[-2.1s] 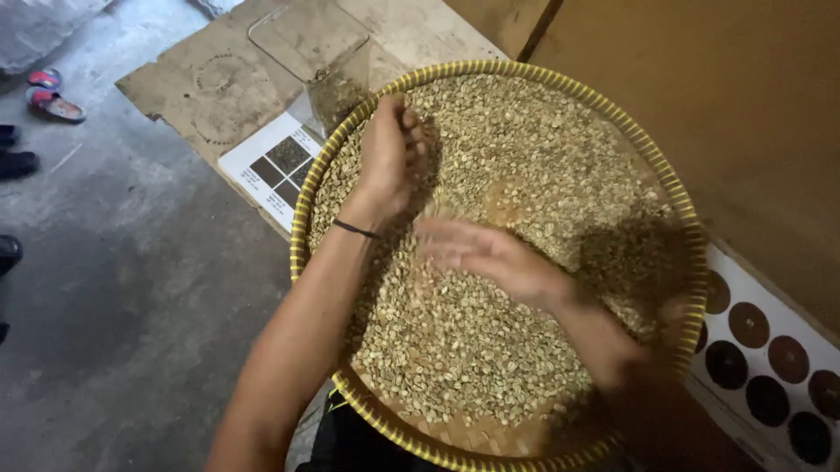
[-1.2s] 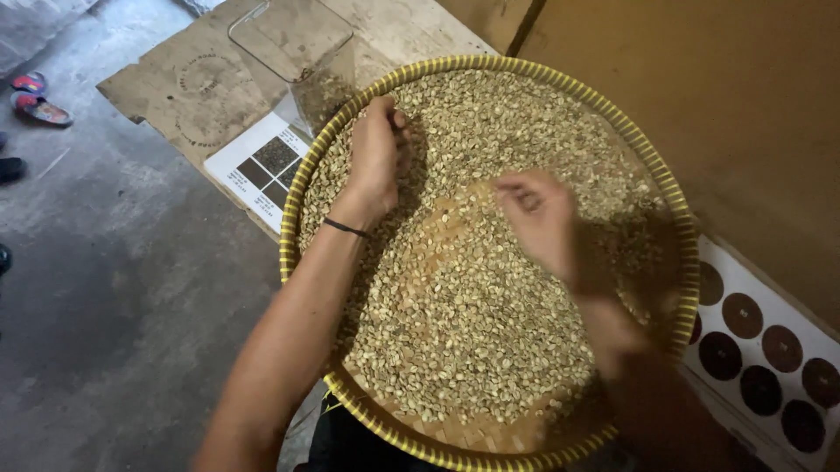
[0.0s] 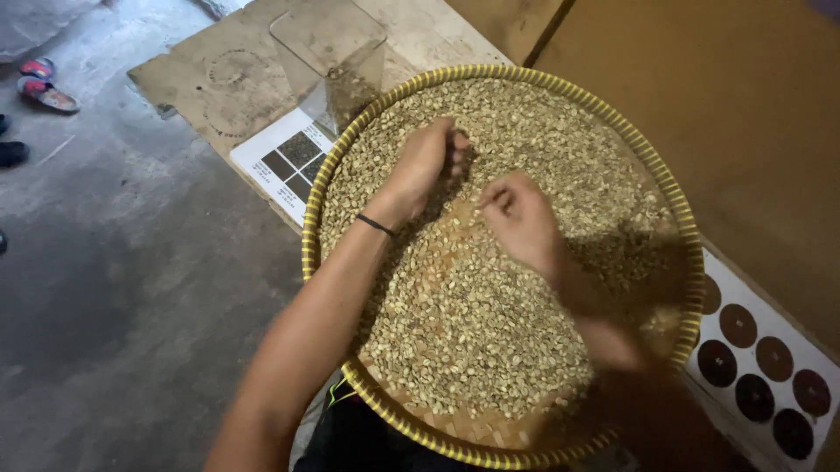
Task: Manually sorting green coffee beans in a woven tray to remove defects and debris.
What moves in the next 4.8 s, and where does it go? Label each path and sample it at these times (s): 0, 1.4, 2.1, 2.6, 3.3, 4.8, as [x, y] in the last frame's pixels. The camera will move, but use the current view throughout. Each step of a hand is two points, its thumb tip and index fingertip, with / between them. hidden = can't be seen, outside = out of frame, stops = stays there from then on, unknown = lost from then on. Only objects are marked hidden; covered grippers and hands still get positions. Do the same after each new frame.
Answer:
left hand: [450, 119]/[465, 145] [382, 185]/[391, 215] [379, 185]/[389, 214] [388, 170]/[401, 190] [416, 179]/[405, 193] [405, 164]/[395, 188]
right hand: [493, 209]/[486, 201] [452, 220]/[452, 214] [441, 226]/[435, 225] [454, 220]/[448, 217] [590, 173]/[579, 163] [535, 365]/[506, 354]

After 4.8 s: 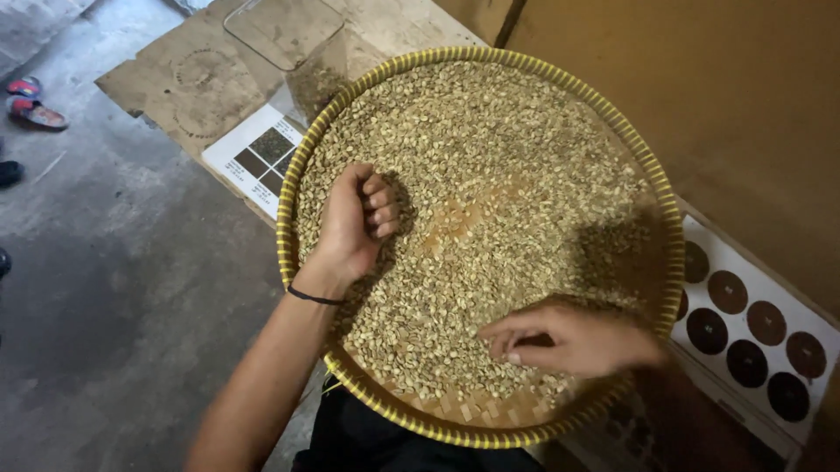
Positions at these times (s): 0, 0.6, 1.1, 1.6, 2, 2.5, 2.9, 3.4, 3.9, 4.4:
left hand: [370, 160]/[361, 187] [372, 166]/[368, 189] [377, 165]/[376, 190] [375, 166]/[373, 189] [376, 169]/[373, 190] [376, 167]/[370, 190] [374, 167]/[370, 190] [364, 158]/[361, 185] [400, 236]/[399, 259] [422, 293]/[410, 285]
right hand: [516, 356]/[488, 346] [499, 177]/[487, 164] [482, 202]/[478, 193] [504, 192]/[483, 181] [497, 257]/[470, 265] [587, 130]/[580, 109] [536, 117]/[522, 96] [440, 125]/[427, 97] [443, 268]/[423, 240] [534, 279]/[523, 270]

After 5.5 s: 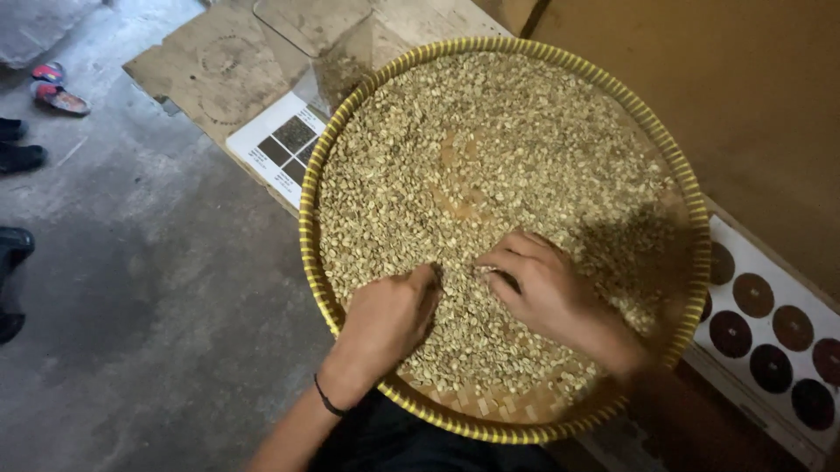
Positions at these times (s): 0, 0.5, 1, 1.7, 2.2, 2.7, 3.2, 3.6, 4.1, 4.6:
left hand: [437, 286]/[430, 281] [435, 292]/[426, 280] [435, 291]/[427, 281] [417, 291]/[406, 294] [408, 285]/[404, 293] [429, 225]/[431, 240] outside [346, 29]/[343, 44] [393, 238]/[387, 199] [438, 255]/[405, 204]
right hand: [494, 277]/[482, 262] [502, 232]/[479, 204] [563, 173]/[557, 150] [436, 284]/[416, 252] [503, 297]/[478, 281] [476, 293]/[458, 270] [507, 297]/[493, 274] [540, 308]/[526, 279] [537, 338]/[527, 322] [481, 243]/[470, 235]

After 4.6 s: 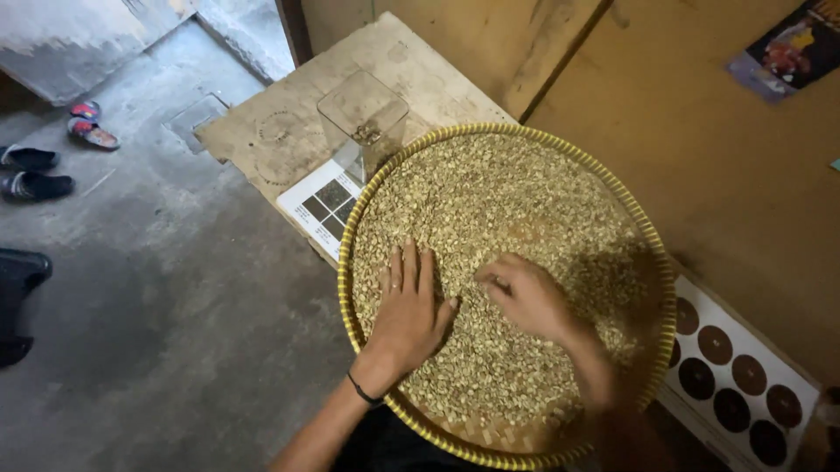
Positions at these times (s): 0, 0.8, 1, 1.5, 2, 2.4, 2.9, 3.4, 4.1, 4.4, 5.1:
left hand: [457, 297]/[428, 252] [488, 299]/[467, 246] [480, 277]/[479, 247] [465, 250]/[476, 256] [436, 234]/[444, 236] [436, 240]/[446, 238] [426, 237]/[440, 242] [424, 231]/[451, 233] [415, 230]/[437, 234] [433, 236]/[456, 240] [420, 235]/[432, 243]
right hand: [490, 289]/[479, 281] [470, 179]/[465, 173] [480, 192]/[479, 185] [478, 258]/[476, 253] [467, 195]/[464, 187] [471, 204]/[470, 201] [473, 198]/[470, 190] [466, 231]/[459, 226] [488, 231]/[488, 228] [462, 263]/[460, 257] [463, 232]/[460, 225]

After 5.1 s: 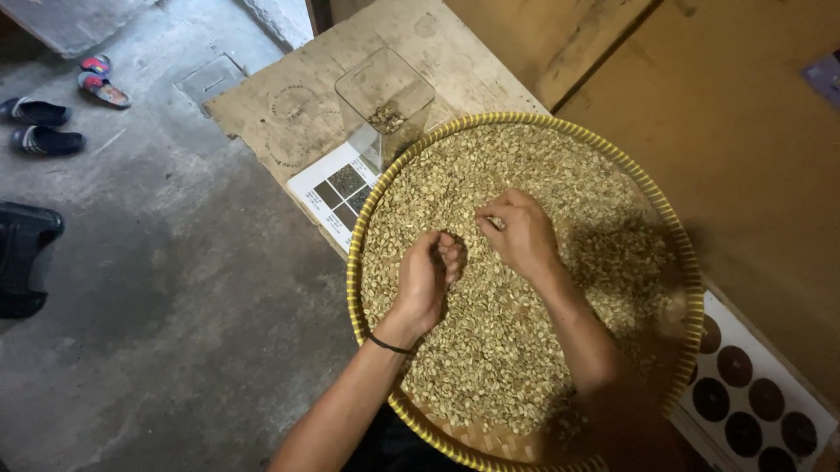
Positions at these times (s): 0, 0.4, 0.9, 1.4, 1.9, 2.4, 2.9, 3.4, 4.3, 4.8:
left hand: [437, 231]/[449, 241] [437, 232]/[461, 236] [411, 232]/[422, 242] [410, 232]/[428, 234] [417, 235]/[444, 234] [409, 237]/[421, 245] [416, 232]/[436, 240] [416, 225]/[422, 243] [452, 308]/[447, 298] [448, 304]/[442, 295]
right hand: [482, 229]/[479, 222] [475, 250]/[470, 244] [441, 215]/[441, 206] [453, 226]/[451, 216] [441, 261]/[431, 251] [449, 186]/[447, 176] [458, 196]/[459, 193] [548, 255]/[534, 241] [542, 323]/[536, 309] [501, 311]/[495, 301]

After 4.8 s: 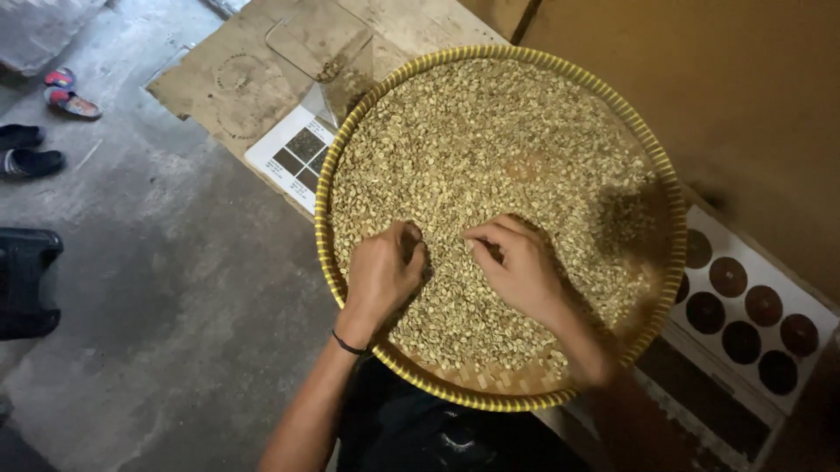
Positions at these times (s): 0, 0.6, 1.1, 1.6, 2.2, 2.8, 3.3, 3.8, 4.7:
left hand: [422, 252]/[415, 244] [409, 223]/[409, 227] [448, 232]/[442, 236] [464, 240]/[459, 241] [478, 240]/[485, 234] [493, 246]/[513, 259] [480, 228]/[479, 249] [483, 229]/[486, 247] [472, 225]/[490, 231]
right hand: [473, 248]/[466, 240] [507, 239]/[498, 228] [530, 251]/[521, 240] [544, 272]/[536, 262] [518, 293]/[520, 290] [495, 283]/[496, 277] [566, 240]/[568, 234] [567, 234]/[569, 230] [521, 231]/[521, 226]

